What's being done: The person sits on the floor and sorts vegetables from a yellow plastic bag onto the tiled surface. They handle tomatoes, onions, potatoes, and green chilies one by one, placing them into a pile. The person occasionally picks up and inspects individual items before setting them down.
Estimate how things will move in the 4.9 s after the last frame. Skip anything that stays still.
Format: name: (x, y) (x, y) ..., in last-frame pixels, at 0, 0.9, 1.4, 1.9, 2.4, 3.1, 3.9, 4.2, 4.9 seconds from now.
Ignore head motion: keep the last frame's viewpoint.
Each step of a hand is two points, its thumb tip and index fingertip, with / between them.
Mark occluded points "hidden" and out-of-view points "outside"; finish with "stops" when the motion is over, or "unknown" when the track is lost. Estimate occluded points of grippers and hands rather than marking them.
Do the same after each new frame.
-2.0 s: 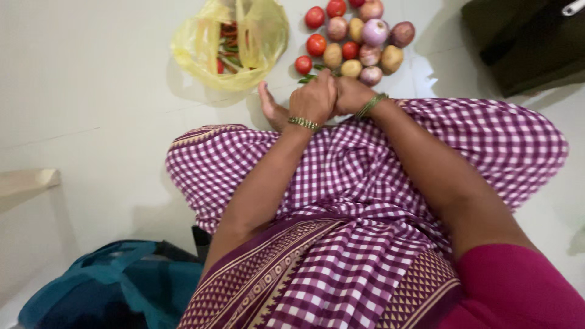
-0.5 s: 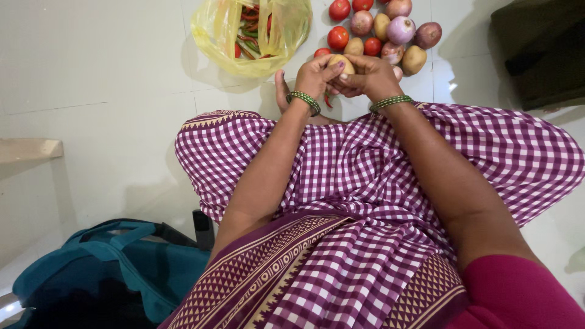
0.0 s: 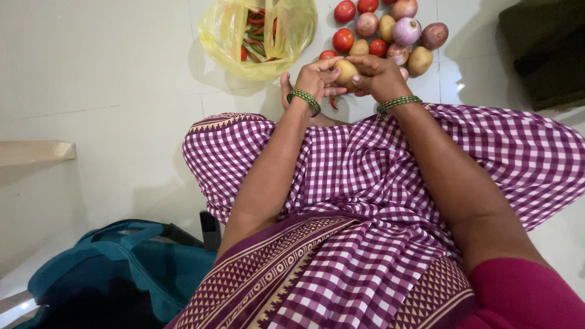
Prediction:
yellow-brown potato: (346, 73) (347, 68) (349, 69) (346, 82) (342, 78) (440, 51) (442, 58) stops
red tomato: (243, 53) (243, 53) (243, 53) (243, 53) (243, 53) hidden hidden hidden (300, 20)
left hand: (337, 68)/(343, 59) (346, 72)/(343, 50) (343, 70)/(345, 55) (339, 57)/(337, 59) (327, 58)/(342, 72) outside/(211, 11) (251, 41)/(249, 30) (251, 33)/(247, 34) (300, 31)/(289, 13)
right hand: (354, 78)/(348, 58) (358, 65)/(352, 59) (360, 62)/(353, 60) (351, 63)/(351, 66) (338, 85)/(350, 64) (436, 50)/(449, 41) (421, 33)/(426, 16) (341, 157)/(329, 147) (381, 301)/(388, 293)

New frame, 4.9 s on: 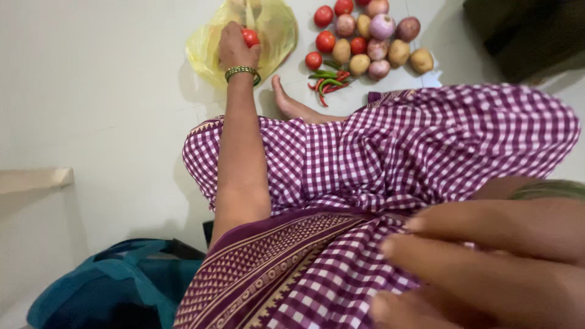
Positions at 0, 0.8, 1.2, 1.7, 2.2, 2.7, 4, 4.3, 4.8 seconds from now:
red tomato: (249, 38) (305, 68) (308, 72) (316, 73) (321, 72) (321, 72) (321, 74) (318, 76) (320, 72)
left hand: (253, 48)/(237, 35) (289, 60)/(314, 67) (310, 73)/(314, 75) (308, 73)/(318, 65) (311, 72)/(317, 73) (310, 73)/(311, 74) (313, 73)/(317, 64) (320, 75)/(320, 66) (319, 76)/(317, 64)
right hand: (353, 303)/(358, 293) (329, 59)/(319, 37) (310, 83)/(304, 59) (323, 67)/(315, 59) (319, 86)/(315, 62) (314, 88)/(314, 59) (322, 88)/(313, 58) (318, 91)/(308, 57) (320, 86)/(314, 60)

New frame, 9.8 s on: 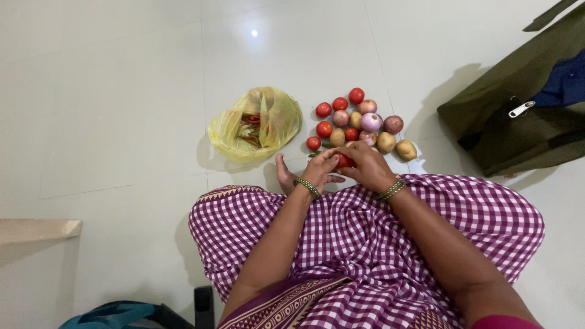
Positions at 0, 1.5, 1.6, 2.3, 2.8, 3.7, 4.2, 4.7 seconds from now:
red tomato: (344, 162) (333, 156) (331, 156) (329, 161) (330, 165) (329, 155) stops
left hand: (336, 154)/(341, 151) (322, 141)/(334, 158) (320, 142)/(333, 155) (323, 147)/(334, 154) (326, 140)/(338, 146) (319, 133)/(323, 135) (318, 135)/(330, 143) (319, 135)/(330, 143)
right hand: (341, 173)/(337, 148) (337, 152)/(331, 145) (335, 156)/(329, 145) (325, 178)/(323, 159) (333, 184)/(324, 164) (327, 172)/(327, 151) stops

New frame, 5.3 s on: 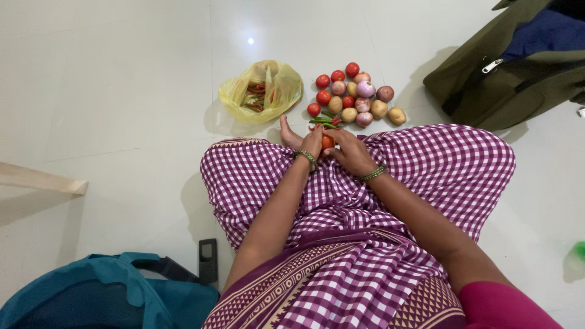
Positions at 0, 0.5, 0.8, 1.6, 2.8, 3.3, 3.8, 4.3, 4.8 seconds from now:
red tomato: (327, 143) (330, 142) (328, 140) (331, 142) (328, 141) (328, 140) (338, 134) (333, 139) (326, 145)
left hand: (319, 125)/(326, 136) (321, 127)/(325, 132) (318, 125)/(327, 131) (322, 128)/(323, 131) (320, 124)/(323, 130) (318, 123)/(322, 128) (332, 128)/(332, 131) (329, 127)/(337, 129) (321, 122)/(332, 125)
right hand: (327, 152)/(326, 130) (330, 147)/(329, 133) (330, 148)/(330, 129) (331, 141)/(328, 137) (330, 149)/(327, 131) (329, 150)/(326, 129) (335, 143)/(336, 126) (329, 151)/(335, 129) (324, 154)/(325, 133)

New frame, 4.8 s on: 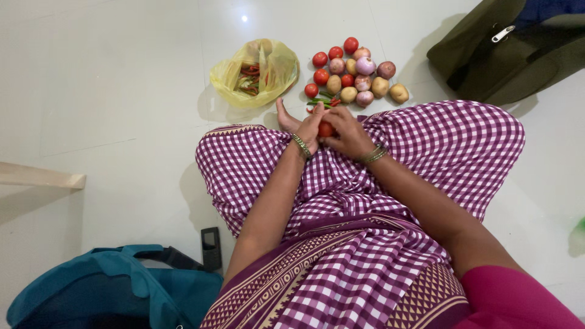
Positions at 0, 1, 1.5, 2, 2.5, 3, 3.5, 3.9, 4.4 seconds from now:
red tomato: (325, 129) (338, 118) (344, 113) (343, 114) (337, 117) (328, 126) (329, 127) (330, 127) (328, 122)
left hand: (319, 104)/(332, 107) (311, 101)/(339, 112) (307, 102)/(337, 112) (306, 101)/(336, 113) (306, 101)/(337, 112) (302, 104)/(334, 112) (305, 105)/(306, 101) (311, 106)/(334, 116) (321, 112)/(327, 112)
right hand: (324, 138)/(323, 116) (336, 127)/(338, 107) (338, 122)/(345, 103) (335, 123)/(338, 105) (332, 127)/(333, 109) (328, 131)/(327, 119) (323, 136)/(319, 127) (331, 126)/(328, 118) (330, 128)/(328, 113)

